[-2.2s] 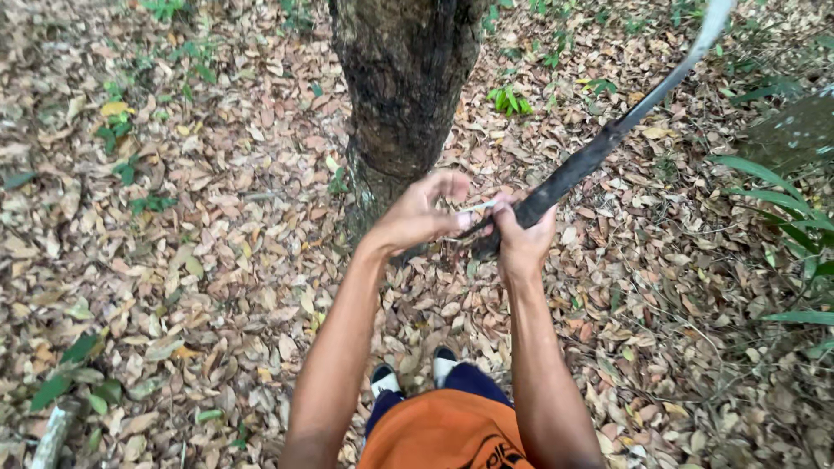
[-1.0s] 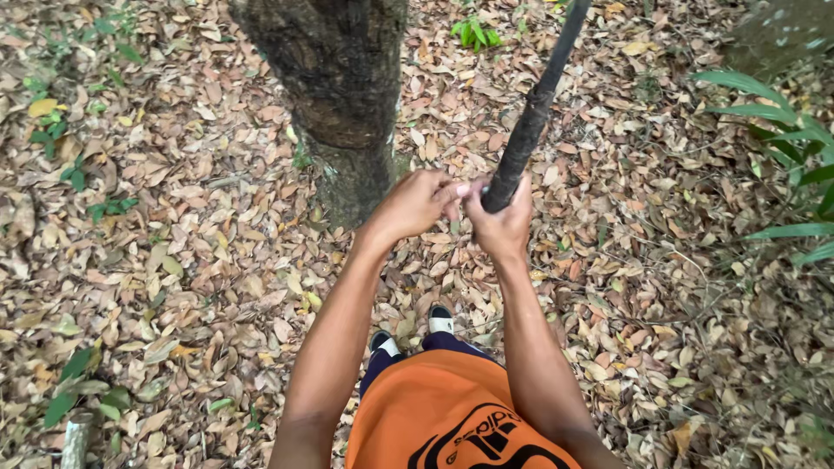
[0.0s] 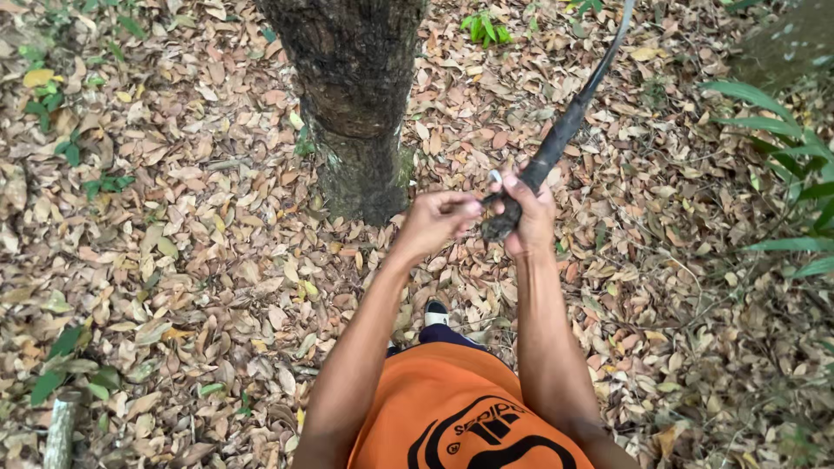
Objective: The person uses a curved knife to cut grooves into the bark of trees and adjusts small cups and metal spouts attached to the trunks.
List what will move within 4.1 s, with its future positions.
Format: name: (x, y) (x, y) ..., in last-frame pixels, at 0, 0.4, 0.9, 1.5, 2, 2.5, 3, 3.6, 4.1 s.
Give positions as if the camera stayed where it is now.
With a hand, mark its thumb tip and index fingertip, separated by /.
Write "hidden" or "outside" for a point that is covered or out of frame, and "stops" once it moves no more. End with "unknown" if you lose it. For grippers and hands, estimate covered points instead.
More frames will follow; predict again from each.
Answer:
curved tapping knife: (569, 120) (670, 118) (616, 17) hidden hidden hidden hidden hidden hidden
small metal spout: (487, 202) (346, 154) (339, 151) hidden outside hidden hidden hidden hidden
left hand: (476, 213)/(478, 203) (331, 170)/(347, 186) (426, 166)/(366, 184) unknown
right hand: (510, 177)/(521, 168) (559, 174)/(586, 168) (461, 183)/(494, 152) unknown

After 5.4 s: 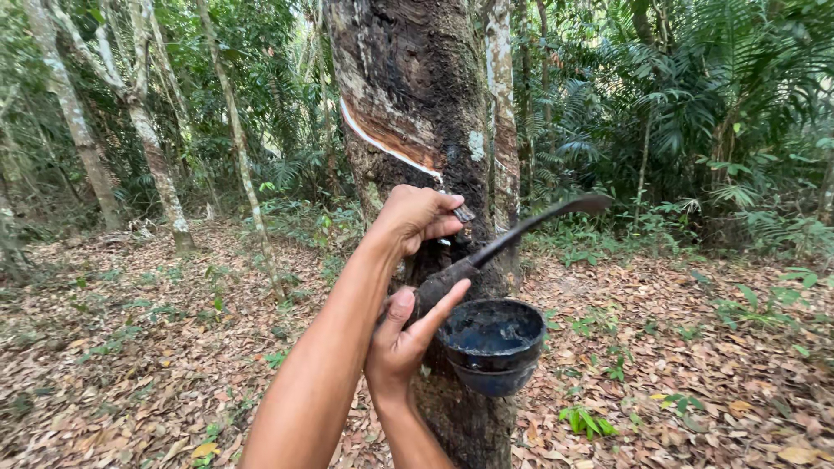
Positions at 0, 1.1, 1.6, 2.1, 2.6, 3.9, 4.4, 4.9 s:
curved tapping knife: (476, 261) (462, 262) (330, 453) outside outside outside outside outside
small metal spout: (461, 211) (457, 211) (436, 221) hidden hidden hidden hidden hidden
left hand: (457, 197)/(454, 206) (454, 194)/(452, 202) (267, 462)/(320, 438) outside outside outside outside outside
right hand: (404, 297)/(464, 284) (395, 312)/(453, 285) outside/(348, 462) outside outside outside outside outside

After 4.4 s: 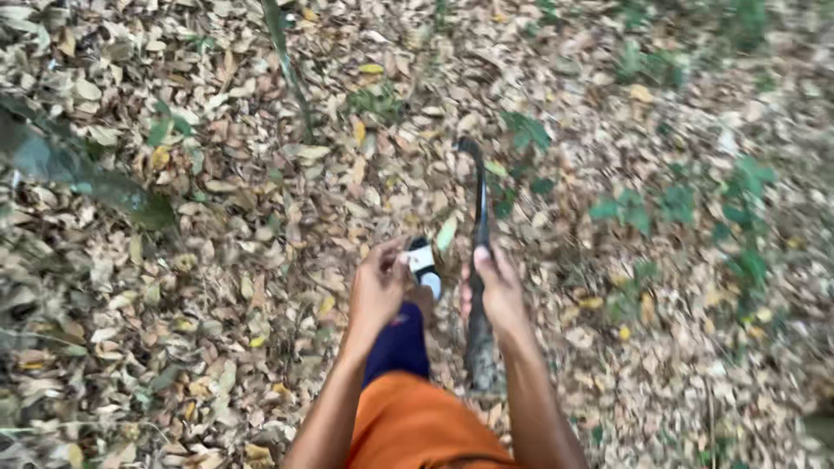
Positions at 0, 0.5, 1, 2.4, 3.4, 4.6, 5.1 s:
curved tapping knife: (481, 248) outside outside outside outside outside outside
left hand: (402, 261)/(398, 244) outside outside outside outside outside outside
right hand: (480, 255)/(472, 258) outside outside outside outside outside outside

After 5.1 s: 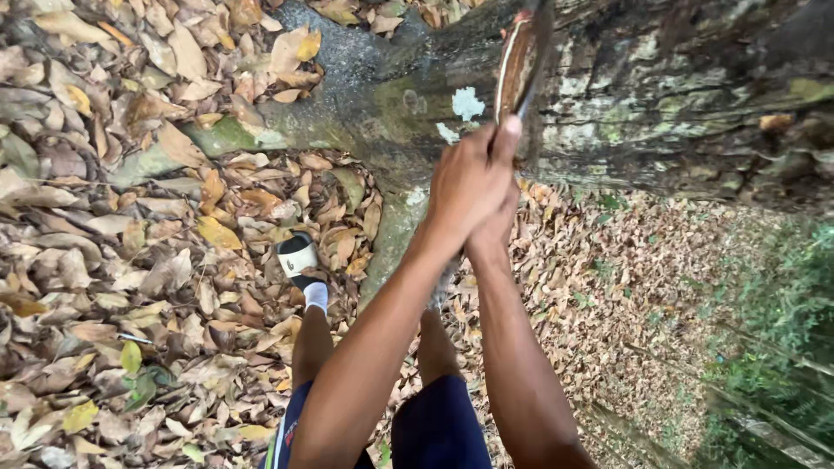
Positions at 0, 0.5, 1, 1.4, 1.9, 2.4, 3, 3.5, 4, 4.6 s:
curved tapping knife: (519, 115) (523, 158) (501, 157) (510, 121) (508, 133) (503, 145) (502, 152) (521, 136) (515, 147) (511, 134)
left hand: (507, 135)/(500, 168) (506, 52)/(504, 46) (419, 29)/(434, 41) (504, 130)/(504, 151) (498, 154)/(501, 181) (497, 159)/(508, 178) (502, 177)/(505, 188) (518, 170)/(522, 170) (522, 181)/(521, 169) (519, 168)/(518, 165)
right hand: (470, 179)/(469, 175) (518, 177)/(491, 184) (492, 176)/(475, 184) (472, 190)/(462, 194) (457, 195)/(459, 195) (457, 218)/(462, 211) (472, 224)/(480, 204) (492, 191)/(493, 182) (504, 187)/(492, 180) (505, 166)/(507, 171)

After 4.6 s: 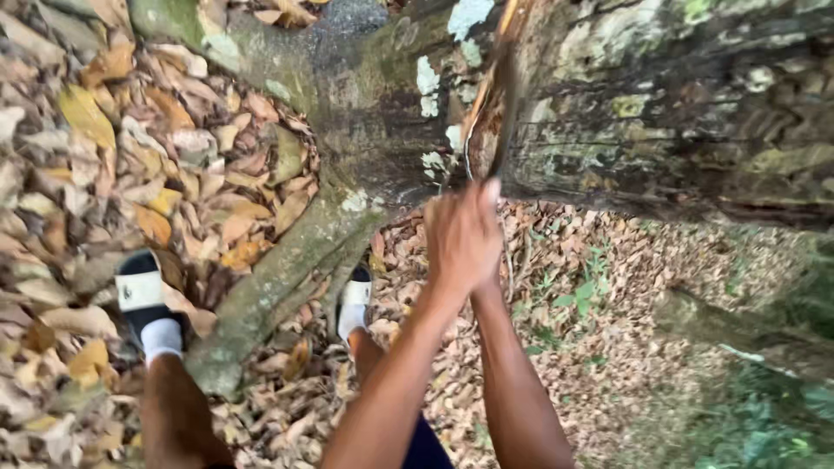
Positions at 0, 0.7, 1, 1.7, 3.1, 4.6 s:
curved tapping knife: (495, 169) (500, 179) (496, 190) (504, 184) (499, 200) (490, 219)
left hand: (493, 197)/(491, 202) (503, 184)/(489, 186) (499, 208)/(499, 217) (499, 209)/(502, 222) (490, 219)/(496, 227) (476, 246)/(476, 256)
right hand: (473, 211)/(471, 225) (500, 209)/(476, 217) (495, 214)/(473, 221) (482, 240)/(464, 248) (474, 238)/(460, 248) (443, 273)/(437, 279)

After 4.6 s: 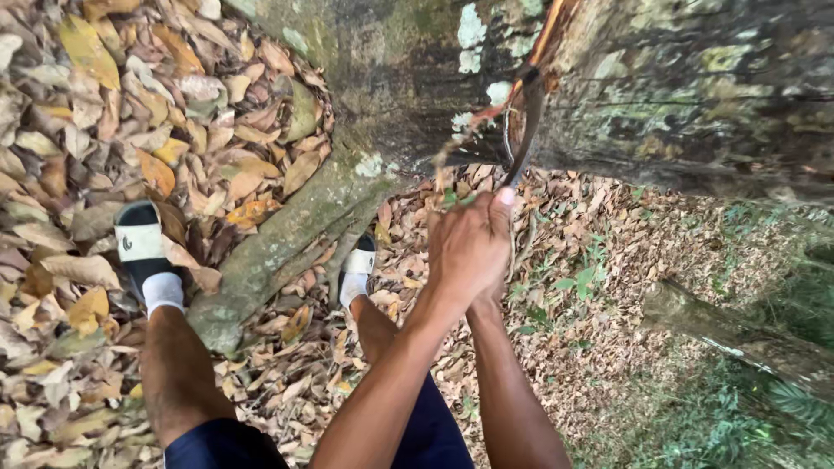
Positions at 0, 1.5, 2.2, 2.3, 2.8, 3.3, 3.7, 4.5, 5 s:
curved tapping knife: (513, 176) (515, 157) (524, 130) (524, 141) (532, 122) (532, 132) (536, 127) (538, 118) (548, 129)
left hand: (502, 202)/(496, 213) (510, 185)/(513, 194) (528, 166)/(540, 172) (528, 172)/(538, 175) (540, 158)/(552, 160) (541, 159)/(559, 157) (547, 159)/(554, 149) (550, 161)/(562, 165) (554, 164)/(567, 159)
right hand: (457, 230)/(449, 236) (474, 210)/(475, 195) (508, 183)/(509, 179) (511, 176)/(506, 178) (527, 172)/(523, 166) (528, 160)/(528, 149) (531, 157)/(535, 155) (537, 166)/(540, 160) (559, 147)/(552, 160)

